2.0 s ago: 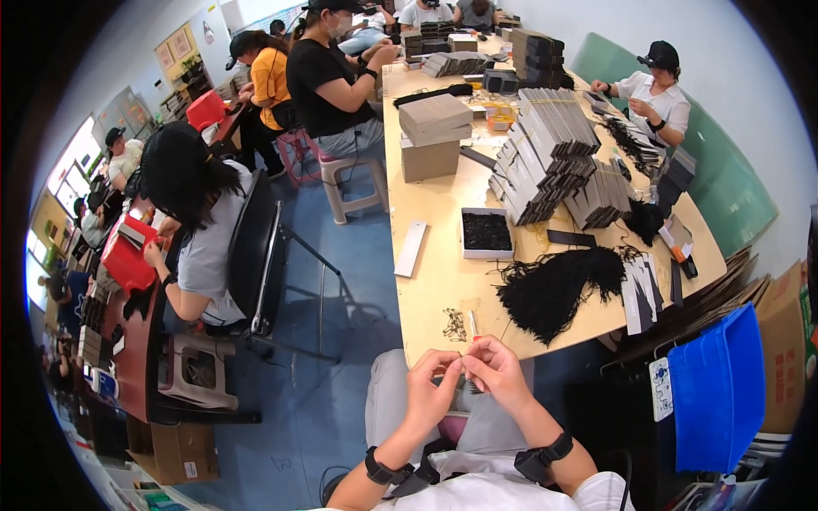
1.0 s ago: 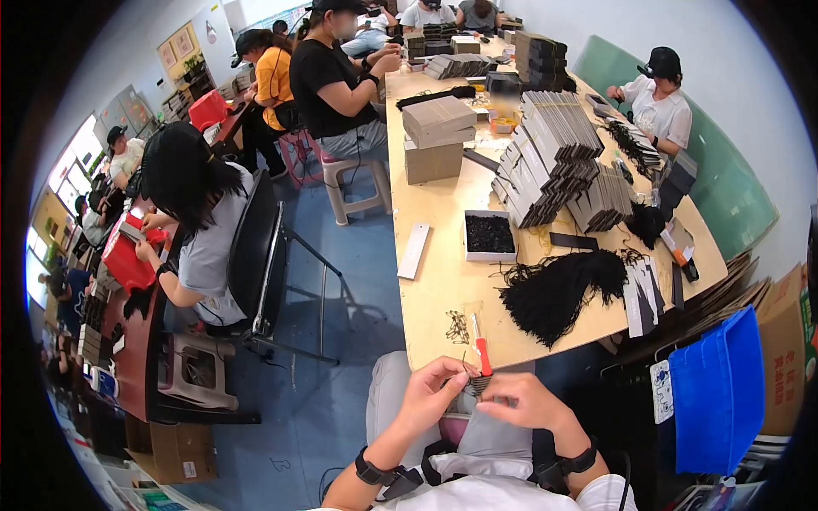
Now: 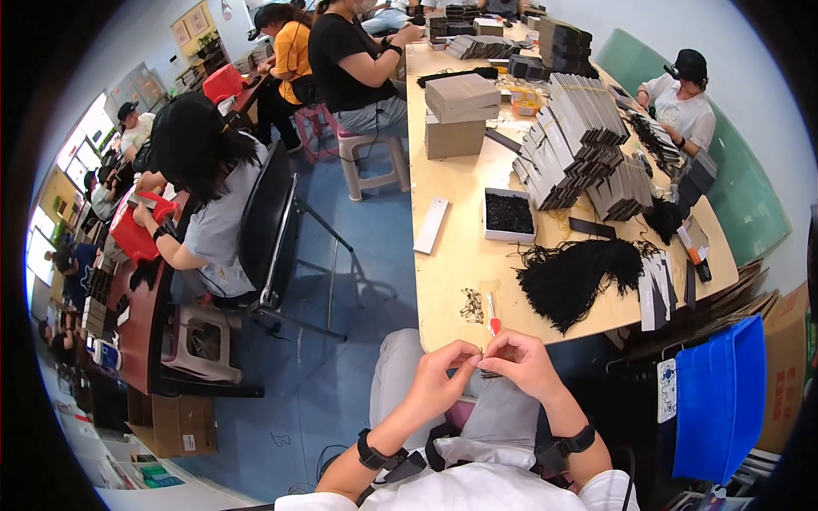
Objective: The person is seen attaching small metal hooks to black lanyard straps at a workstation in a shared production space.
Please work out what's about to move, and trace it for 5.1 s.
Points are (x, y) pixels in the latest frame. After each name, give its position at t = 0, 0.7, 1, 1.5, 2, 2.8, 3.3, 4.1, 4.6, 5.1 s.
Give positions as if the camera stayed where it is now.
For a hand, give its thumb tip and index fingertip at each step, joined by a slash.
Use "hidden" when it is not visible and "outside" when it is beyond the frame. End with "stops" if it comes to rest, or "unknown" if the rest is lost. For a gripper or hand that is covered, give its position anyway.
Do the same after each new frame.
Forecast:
black cord loop: (482, 359) (489, 372) (491, 375) (491, 381) (490, 370) (488, 361) (484, 373) (479, 375) (481, 366) (483, 360)
left hand: (477, 359)/(477, 356) (486, 373)/(488, 369) (490, 376)/(491, 374) (491, 384)/(490, 384) (488, 375)/(488, 378) (489, 372)/(489, 361) (484, 379)/(485, 377) (472, 383)/(476, 378) (481, 375)/(479, 367) (481, 367)/(479, 360)
right hand: (484, 364)/(487, 357) (489, 371)/(493, 364) (497, 373)/(496, 366) (496, 378)/(494, 374) (490, 371)/(494, 367) (497, 365)/(497, 366) (494, 372)/(494, 373) (491, 380)/(495, 373) (494, 372)/(485, 366) (495, 364)/(492, 358)

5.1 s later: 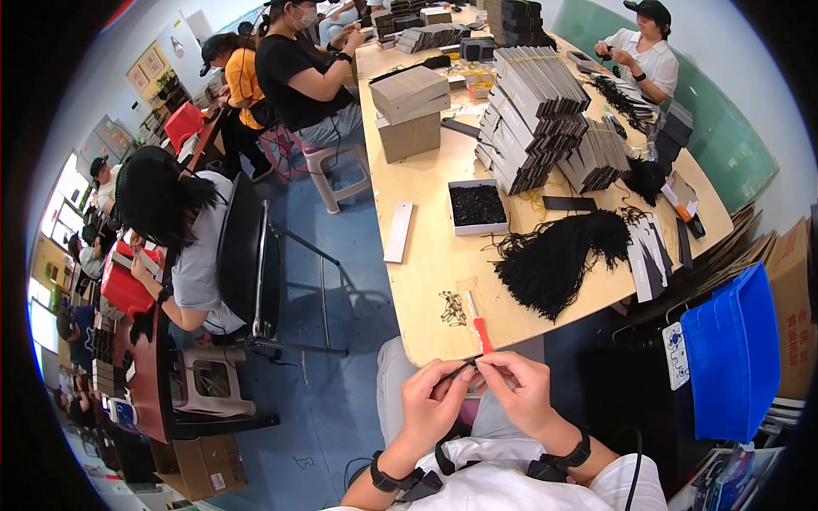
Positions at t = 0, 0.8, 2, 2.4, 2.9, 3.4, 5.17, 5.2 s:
black cord loop: (469, 365) (472, 367) (482, 373) (485, 373) (484, 385) (486, 388) stops
left hand: (468, 372)/(465, 366) (463, 373)/(465, 365) (474, 376)/(478, 376) (474, 376)/(479, 373) (475, 388)/(478, 383) stops
right hand: (481, 368)/(478, 362) (481, 365)/(480, 366) (493, 374)/(495, 370) (498, 373)/(495, 363) (495, 387)/(496, 378) stops

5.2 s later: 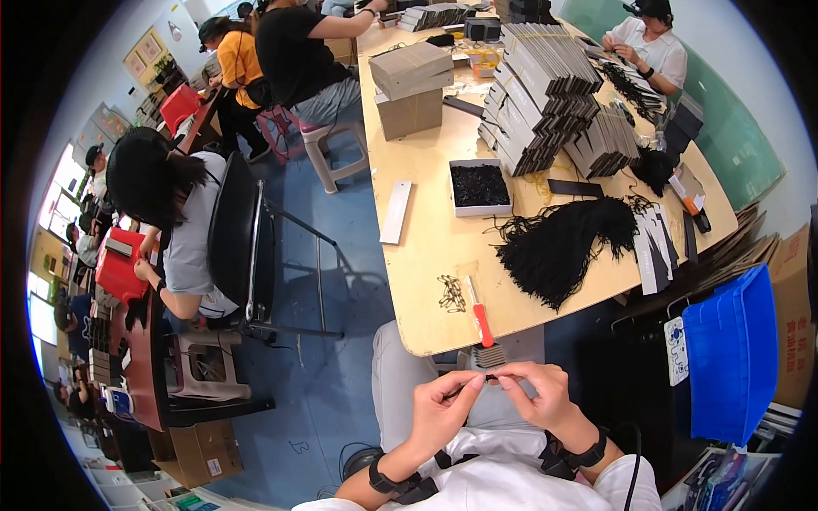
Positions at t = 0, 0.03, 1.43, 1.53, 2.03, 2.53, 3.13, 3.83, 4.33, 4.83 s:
black cord loop: (491, 377) (491, 377) (482, 383) (480, 381) (477, 386) (483, 391) (506, 370) (504, 374) (507, 383) (509, 383)
gray and black paper tag: hidden hidden hidden hidden hidden hidden hidden (505, 368) (469, 386) (503, 378)
left hand: (477, 381)/(482, 377) (478, 382)/(482, 376) (446, 383)/(452, 379) (439, 379)/(441, 375) (422, 369)/(423, 382) (436, 377)/(433, 389) (481, 373)/(480, 370) (480, 377)/(486, 371) (489, 382)/(483, 379) (493, 391)/(489, 387)
right hand: (500, 378)/(502, 371) (500, 379)/(502, 372) (514, 394)/(513, 381) (516, 390)/(515, 379) (513, 387)/(514, 382) (527, 399)/(530, 396) (526, 371)/(526, 371) (518, 380)/(517, 380) (526, 388)/(522, 389) (526, 390)/(522, 383)

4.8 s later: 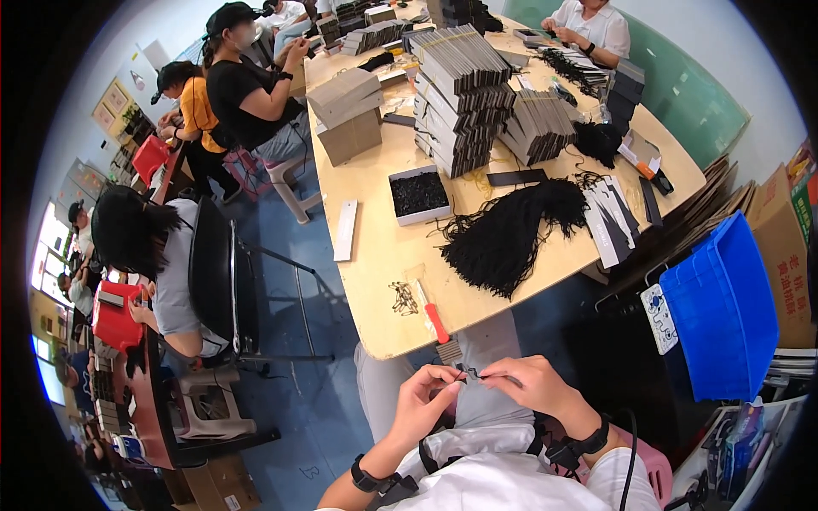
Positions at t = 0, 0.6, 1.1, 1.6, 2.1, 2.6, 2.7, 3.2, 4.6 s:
black cord loop: (472, 376) (472, 394) (470, 398) (465, 384) (457, 363) (453, 336) hidden hidden hidden
gray and black paper tag: (465, 372) (467, 378) (466, 380) (456, 377) (476, 384) (493, 357) (509, 323) hidden hidden
left hand: (457, 386)/(454, 382) (467, 401)/(468, 396) (463, 402)/(464, 397) (450, 395)/(458, 393) (432, 399)/(448, 363) (394, 370)/(410, 320) (422, 369)/(418, 322) (455, 377)/(457, 369) (490, 410)/(507, 394)
right hand: (490, 381)/(485, 374) (482, 394)/(474, 385) (481, 398)/(475, 396) (476, 392)/(475, 376) (461, 400)/(459, 371) (488, 371)/(490, 336) (509, 334)/(514, 301) (463, 319)/(457, 306) (327, 370)/(342, 378)

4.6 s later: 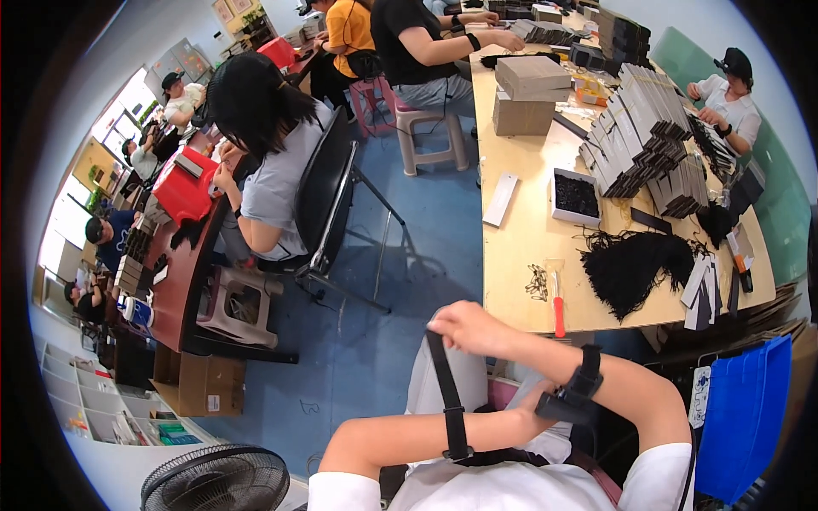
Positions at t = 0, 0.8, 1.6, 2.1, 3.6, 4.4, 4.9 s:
left hand: (565, 415)/(584, 406) (550, 385)/(561, 377) (489, 269)/(485, 270) (504, 268)/(509, 277) (595, 419)/(597, 404) (502, 304)/(501, 297) (511, 275)/(511, 268)
right hand: (431, 321)/(440, 335) (442, 404)/(444, 396) (436, 425)/(447, 417) (438, 426)/(439, 418) (596, 293)/(604, 304) (629, 318)/(631, 315) (626, 321)/(630, 319)

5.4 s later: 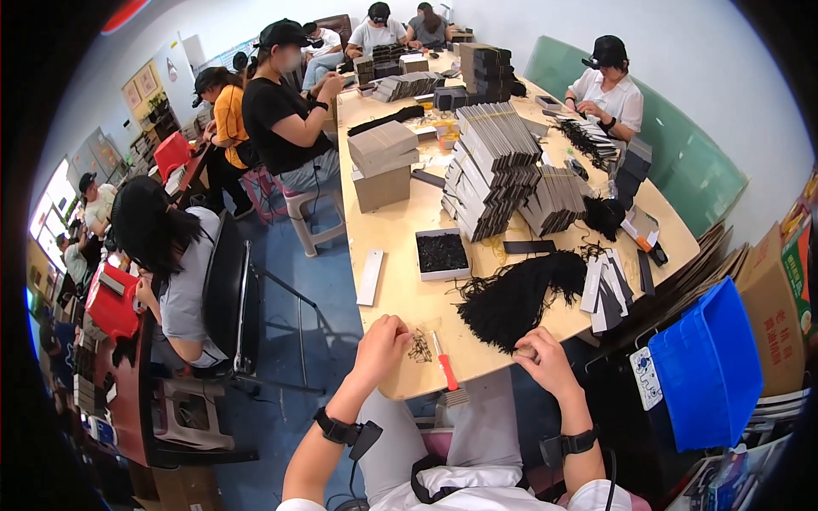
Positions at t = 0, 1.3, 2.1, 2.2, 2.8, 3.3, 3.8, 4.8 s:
left hand: (406, 335)/(401, 332) (400, 337)/(404, 333) (414, 357)/(412, 352) (414, 359)/(411, 353) (421, 362)/(416, 355) (425, 370)/(421, 365) (426, 371)/(420, 366) (414, 372)/(412, 371)
right hand: (516, 358)/(520, 347) (506, 326)/(500, 322) (503, 322)/(499, 313) (499, 322)/(499, 318) (446, 371)/(441, 357) (446, 367)/(446, 357) (440, 370)/(441, 362) (472, 341)/(467, 341)

